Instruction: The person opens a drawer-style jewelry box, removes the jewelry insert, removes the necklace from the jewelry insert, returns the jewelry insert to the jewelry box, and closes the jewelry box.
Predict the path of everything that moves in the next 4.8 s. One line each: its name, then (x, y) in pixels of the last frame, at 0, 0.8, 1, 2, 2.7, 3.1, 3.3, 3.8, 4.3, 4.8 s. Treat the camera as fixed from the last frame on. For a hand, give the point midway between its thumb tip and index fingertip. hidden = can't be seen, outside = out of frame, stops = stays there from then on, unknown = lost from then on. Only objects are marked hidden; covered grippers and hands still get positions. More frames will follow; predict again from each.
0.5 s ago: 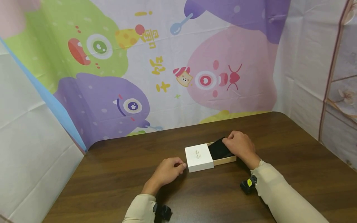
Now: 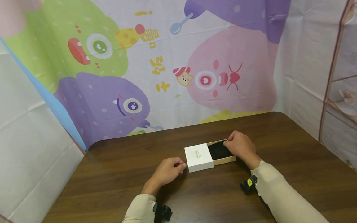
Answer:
right hand: (223, 140) (225, 141) (225, 141) (224, 142) (223, 142) (222, 143) (221, 143) (219, 144) (217, 144) (214, 145)

